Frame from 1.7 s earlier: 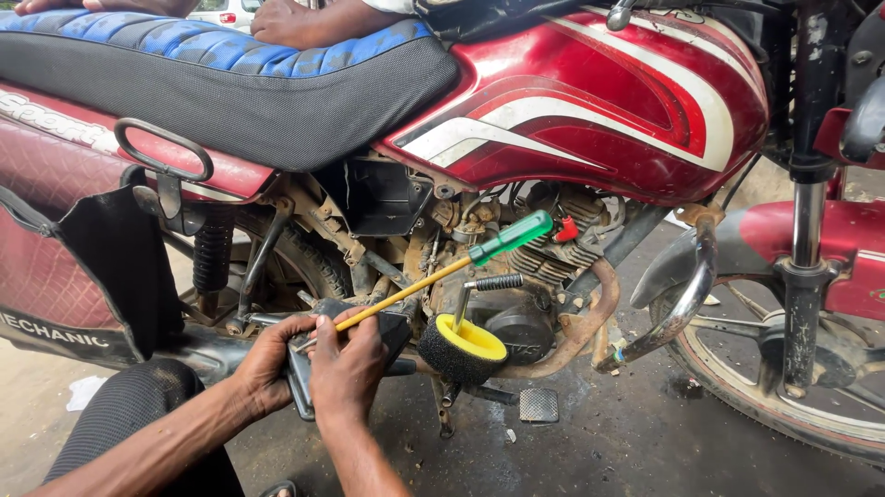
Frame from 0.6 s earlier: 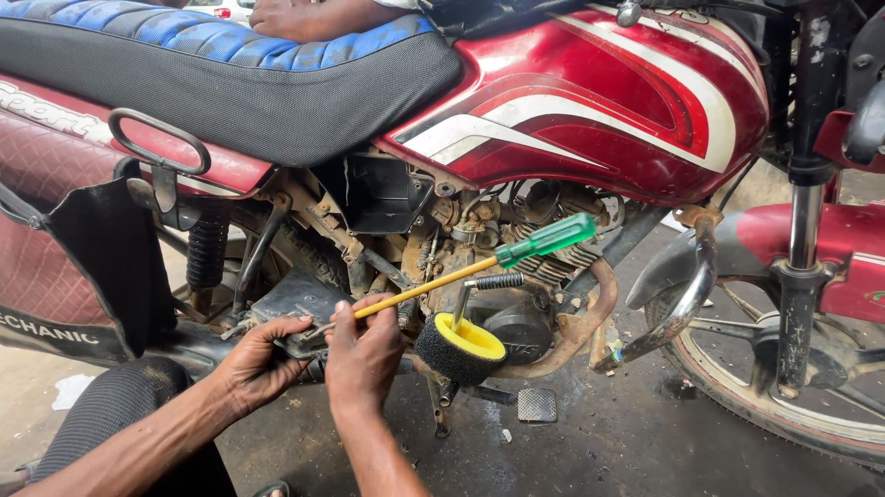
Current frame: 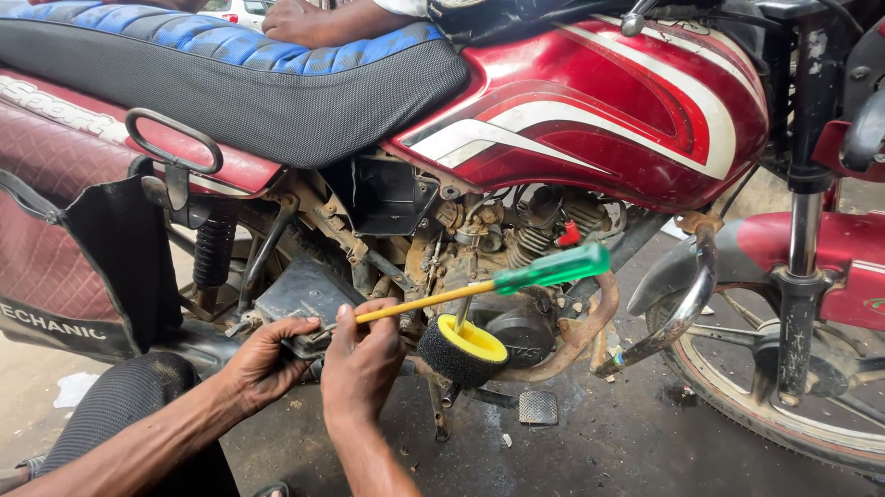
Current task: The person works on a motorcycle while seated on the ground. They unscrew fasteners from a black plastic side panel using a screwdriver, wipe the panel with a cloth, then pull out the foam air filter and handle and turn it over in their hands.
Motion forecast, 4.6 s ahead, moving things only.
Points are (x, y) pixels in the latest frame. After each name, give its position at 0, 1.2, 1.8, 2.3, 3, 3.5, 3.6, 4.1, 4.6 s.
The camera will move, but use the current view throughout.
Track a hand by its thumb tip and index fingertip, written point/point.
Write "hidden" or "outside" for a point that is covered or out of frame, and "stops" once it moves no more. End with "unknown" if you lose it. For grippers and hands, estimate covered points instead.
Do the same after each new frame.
green-handled screwdriver with yellow shaft: (463, 291) (430, 248) (424, 246) (467, 241) (429, 414) hidden hidden hidden hidden
black plastic side panel: (304, 304) (295, 282) (294, 286) (298, 292) (261, 291) (270, 282) (265, 282) (263, 288) (236, 280)
dark blue frayed cloth: hidden hidden hidden hidden hidden hidden hidden (292, 460) (303, 375)
left hand: (312, 320)/(316, 318) (302, 308)/(304, 306) (304, 313)/(310, 311) (299, 319)/(296, 315) (233, 279)/(248, 274) (198, 236)/(262, 247) (189, 242)/(253, 249) (170, 240)/(255, 254) (176, 238)/(223, 245)
right hand: (350, 305)/(358, 312) (324, 305)/(331, 308) (328, 299)/(337, 303) (361, 297)/(364, 300) (352, 481)/(357, 481) unknown

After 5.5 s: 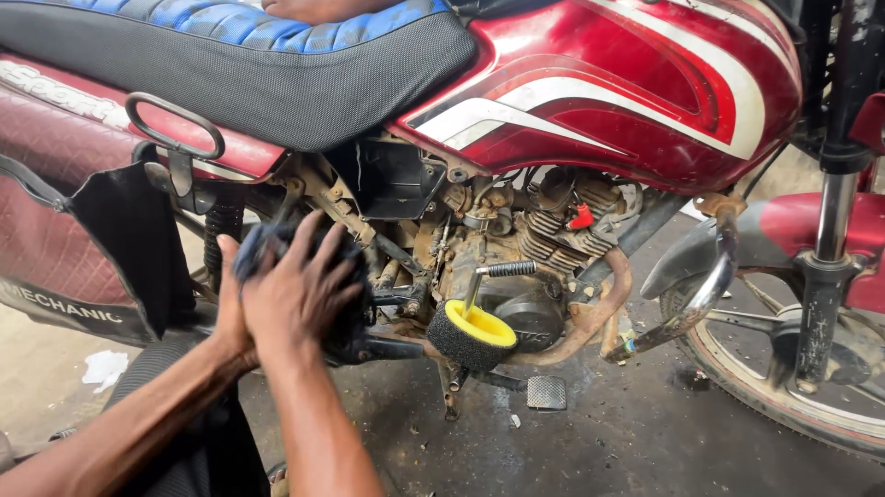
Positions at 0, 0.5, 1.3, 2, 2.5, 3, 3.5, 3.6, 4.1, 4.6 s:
black plastic side panel: (293, 286) (311, 300) (313, 301) (272, 274) (289, 298) (318, 315) (325, 309) (326, 285) (300, 307) hidden
dark blue frayed cloth: (283, 262) (317, 272) (319, 278) (310, 365) (292, 279) (304, 301) (316, 296) (315, 316) (410, 261) (294, 313)
left hand: (217, 241)/(306, 236) (235, 256)/(317, 274) (244, 251)/(311, 281) (170, 226)/(255, 229) (185, 247)/(293, 262) (253, 252)/(308, 273) (277, 257)/(311, 271) (278, 254)/(309, 276) (255, 250)/(290, 273) (265, 265)/(282, 302)
right hand: (260, 247)/(319, 210) (288, 263)/(339, 243) (272, 284)/(303, 260) (324, 400)/(341, 372) (277, 308)/(318, 267) (293, 339)/(304, 273) (293, 319)/(337, 281) (305, 356)/(335, 299) (454, 231)/(460, 199) (351, 275)/(335, 236)

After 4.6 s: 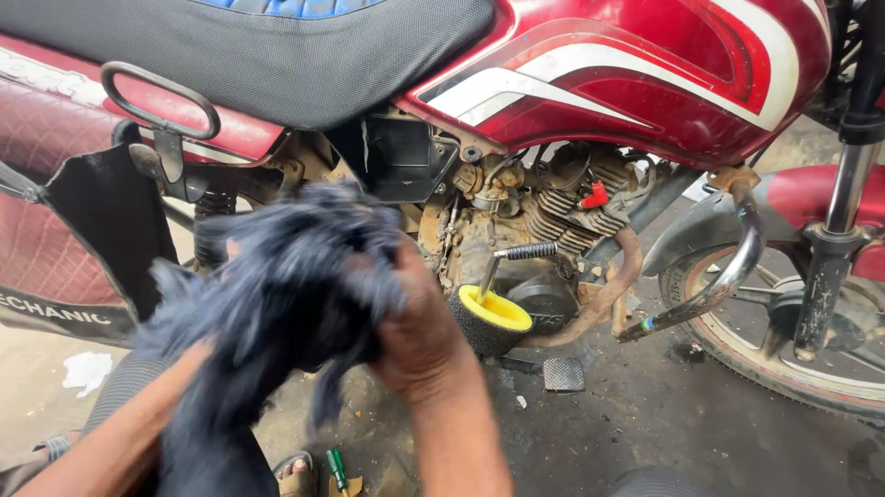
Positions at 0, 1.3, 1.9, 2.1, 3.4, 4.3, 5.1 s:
black plastic side panel: hidden (294, 338) (294, 342) (295, 364) (297, 386) (298, 380) (292, 378)
dark blue frayed cloth: (283, 304) (328, 369) (381, 428) (363, 339) (353, 360) (339, 397) (329, 393)
left hand: (242, 252)/(262, 290) (301, 287)/(300, 315) (246, 250)/(277, 303) (279, 267)/(279, 326) (289, 276)/(302, 338) (296, 306)/(296, 343) (286, 297)/(294, 336)
right hand: (346, 260)/(324, 217) (319, 366)/(344, 363) (397, 409)/(402, 394) (330, 334)/(380, 292) (354, 335)/(350, 307) (339, 396)/(355, 372) (324, 394)/(342, 390)

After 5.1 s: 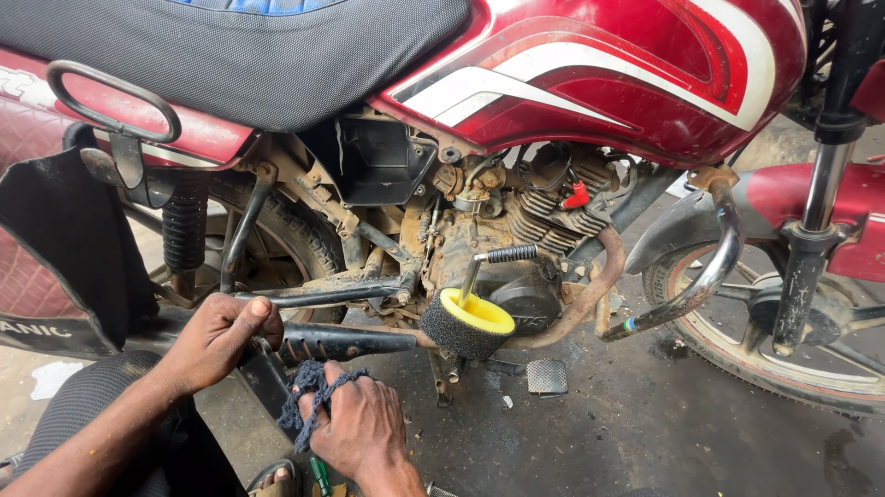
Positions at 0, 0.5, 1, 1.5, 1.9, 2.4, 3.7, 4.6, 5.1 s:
black plastic side panel: (272, 384) (280, 392) (261, 386) (256, 354) (295, 354) (311, 338) (297, 361) (258, 363) (247, 371)
dark blue frayed cloth: (311, 398) (316, 395) (286, 372) (432, 320) (384, 355) (393, 306) (313, 352) (305, 231) (336, 255)
left hand: (265, 300)/(275, 340) (273, 304)/(281, 346) (272, 281)/(294, 334) (181, 241)/(227, 297) (191, 246)/(270, 301) (265, 271)/(285, 300) (298, 295)/(321, 305) (273, 289)/(289, 276) (245, 305)/(251, 308)
right hand: (306, 399)/(325, 394) (309, 390)/(335, 380) (286, 362)/(310, 353) (431, 321)/(440, 284) (383, 307)/(387, 283) (389, 295)/(407, 270) (292, 359)/(337, 327) (258, 231)/(284, 219) (284, 231)/(264, 252)

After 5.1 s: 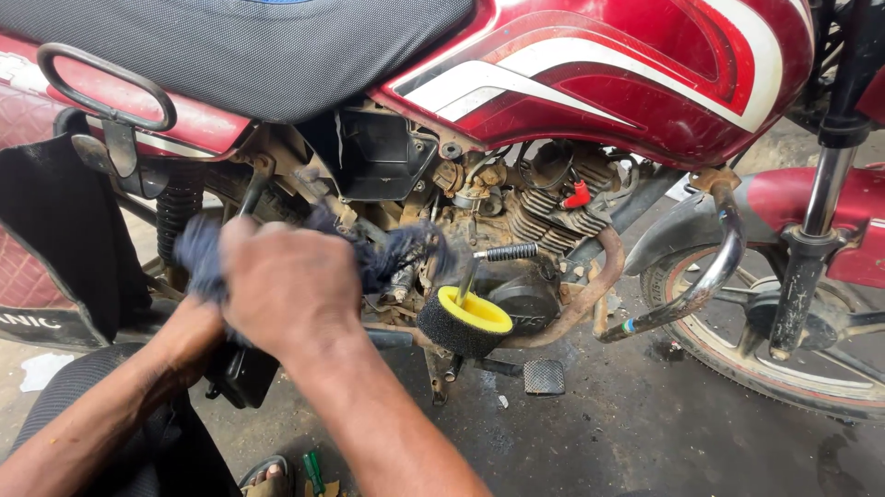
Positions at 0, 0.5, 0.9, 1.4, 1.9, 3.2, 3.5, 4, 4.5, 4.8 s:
black plastic side panel: (246, 366) (264, 288) (286, 280) (275, 338) (254, 339) (225, 338) (221, 341) (221, 370) (225, 365) (209, 354)
dark blue frayed cloth: (339, 251) (391, 332) (364, 345) (335, 368) (405, 351) (377, 373) (269, 398) (266, 400) (263, 396) (256, 419)
left hand: (245, 300)/(251, 303) (176, 233)/(225, 242) (220, 236)/(264, 266) (276, 270)/(292, 301) (235, 261)/(270, 283) (217, 274)/(222, 293) (224, 280)/(230, 294) (226, 291)/(250, 308) (227, 289)/(251, 300) (209, 279)/(230, 299)
right hand: (288, 226)/(267, 247) (372, 259)/(369, 287) (330, 300)/(362, 281) (313, 325)/(343, 311) (345, 310)/(365, 271) (339, 331)/(343, 295) (266, 362)/(260, 359) (251, 346)/(252, 345) (249, 320)/(277, 348) (215, 375)/(243, 356)

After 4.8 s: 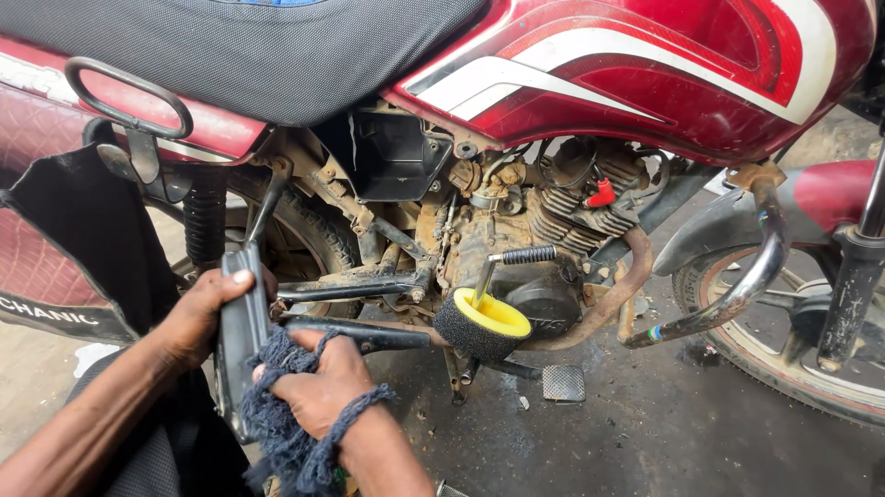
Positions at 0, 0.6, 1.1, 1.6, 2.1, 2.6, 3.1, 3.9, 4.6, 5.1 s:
black plastic side panel: (246, 345) (252, 328) (278, 267) (322, 295) (324, 317) (323, 326) (333, 379) (301, 367) (283, 302) (302, 331)
dark blue frayed cloth: (290, 411) (293, 393) (338, 304) (396, 341) (371, 374) (365, 346) (444, 384) (344, 359) (434, 357) (342, 383)
left hand: (246, 272)/(266, 291) (245, 263)/(260, 282) (248, 188)/(276, 210) (306, 232)/(315, 255) (311, 251)/(315, 274) (321, 269)/(330, 285) (376, 334)/(359, 330) (332, 292)/(338, 313) (246, 230)/(266, 253) (300, 251)/(309, 283)
right hand: (252, 367)/(278, 348) (268, 340)/(301, 321) (320, 240)/(341, 261) (389, 274)/(428, 249) (374, 340)/(382, 343) (353, 302)/(375, 323) (456, 321)/(449, 328) (325, 357)/(371, 336) (440, 326)/(438, 359) (341, 372)/(335, 361)

